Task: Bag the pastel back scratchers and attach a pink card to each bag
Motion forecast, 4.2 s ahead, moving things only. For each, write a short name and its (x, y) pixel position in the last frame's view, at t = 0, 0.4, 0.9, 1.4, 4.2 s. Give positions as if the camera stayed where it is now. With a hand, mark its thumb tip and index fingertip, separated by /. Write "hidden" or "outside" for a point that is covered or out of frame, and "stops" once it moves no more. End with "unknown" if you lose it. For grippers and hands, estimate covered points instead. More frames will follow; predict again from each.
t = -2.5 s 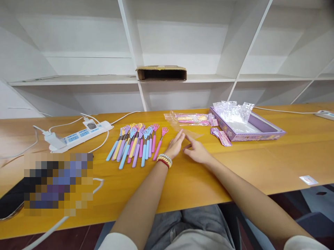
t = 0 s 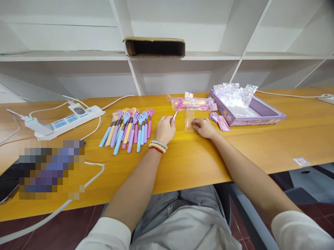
pink back scratcher: (174, 117) (186, 124) (188, 118) (182, 120) (179, 114)
left hand: (174, 120)/(174, 119) (185, 127)/(186, 125) (182, 122)/(178, 123) (173, 123)/(173, 123) (148, 116)/(147, 116)
right hand: (193, 126)/(191, 123) (195, 116)/(195, 117) (205, 110)/(203, 114) (198, 113)/(193, 121) unknown

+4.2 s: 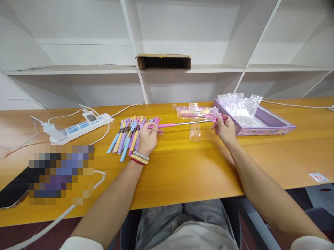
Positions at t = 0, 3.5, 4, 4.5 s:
pink back scratcher: (185, 123) (192, 125) (203, 126) (214, 124)
left hand: (156, 124)/(154, 124) (183, 142)/(166, 121) (186, 143)/(186, 142) (186, 152)/(186, 149)

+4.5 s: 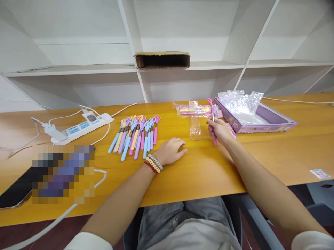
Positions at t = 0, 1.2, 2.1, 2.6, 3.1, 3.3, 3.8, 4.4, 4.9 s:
clear plastic bag: (195, 120) (195, 120) (195, 120) (195, 120) (195, 120) (195, 120) (195, 120) (180, 125) (177, 127)
pink back scratcher: (213, 122) (185, 116) (180, 118) (193, 123) (231, 124) (226, 129) (213, 140) (209, 142) (208, 140)
left hand: (186, 150)/(186, 147) (118, 115)/(119, 118) (134, 116)/(134, 121) (178, 135)/(172, 128) (183, 142)/(182, 129) (182, 144)/(181, 133) (186, 141)/(182, 134) (191, 141)/(183, 129) (192, 141)/(189, 139)
right hand: (207, 120)/(210, 124) (257, 107)/(254, 113) unknown

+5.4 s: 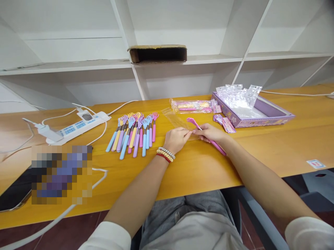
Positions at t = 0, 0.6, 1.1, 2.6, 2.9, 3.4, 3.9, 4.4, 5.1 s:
clear plastic bag: (177, 122) (176, 116) (179, 116) (167, 111) (166, 108) (159, 105) (162, 106) (152, 105) (150, 104)
pink back scratcher: (206, 136) (204, 136) (204, 133) (200, 135) (200, 133) (200, 132) (200, 133) (194, 132) (190, 128)
left hand: (191, 133)/(190, 135) (187, 126)/(182, 118) (193, 134)/(179, 117) (181, 125)/(179, 120) (181, 123)/(179, 120) (183, 123)/(180, 119) (184, 122)/(179, 121) (178, 120)/(176, 120) (183, 124)/(179, 124)

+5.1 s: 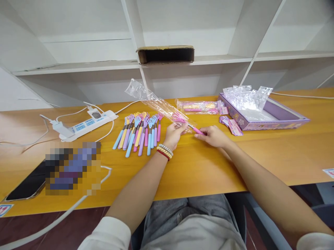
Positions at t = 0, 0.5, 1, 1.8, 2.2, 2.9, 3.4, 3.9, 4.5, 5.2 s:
clear plastic bag: (156, 103) (152, 108) (160, 113) (165, 118) (177, 120) (182, 122) (182, 126) (183, 129) (185, 129) (187, 127)
pink back scratcher: (195, 129) (192, 129) (188, 128) (181, 125) (184, 123) (184, 124) (184, 125) (184, 129) (186, 129) (188, 128)
left hand: (188, 124)/(184, 124) (177, 118)/(175, 119) (177, 119)/(176, 120) (179, 120)/(179, 123) (191, 127)/(190, 130) (193, 129)/(192, 133) (192, 128)/(194, 134) (193, 130)/(193, 135) (194, 129)/(198, 141) (197, 133)/(202, 146)
right hand: (196, 136)/(204, 140) (197, 135)/(203, 139) (196, 136)/(196, 133) (198, 144)/(203, 142) (197, 144)/(199, 141) (195, 145)/(195, 138) (196, 139)/(194, 130) (194, 139)/(193, 134) (195, 140)/(194, 139) (197, 140)/(199, 141)

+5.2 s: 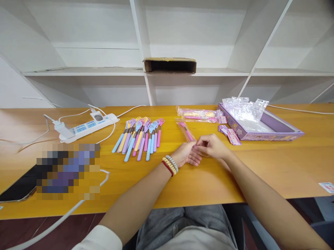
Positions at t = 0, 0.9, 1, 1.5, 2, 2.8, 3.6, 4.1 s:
left hand: (196, 140)/(202, 154) (198, 144)/(198, 144) (198, 144)/(196, 144) (197, 140)/(195, 141) (198, 136)/(196, 141) (195, 137)/(194, 141) (197, 143)/(194, 143) (198, 147)/(194, 149)
right hand: (196, 148)/(198, 149) (201, 141)/(203, 139) (204, 140)/(202, 138) (204, 141)/(205, 140) (204, 137)/(207, 140) (198, 139)/(202, 142) (198, 144)/(198, 144) (199, 147)/(201, 148)

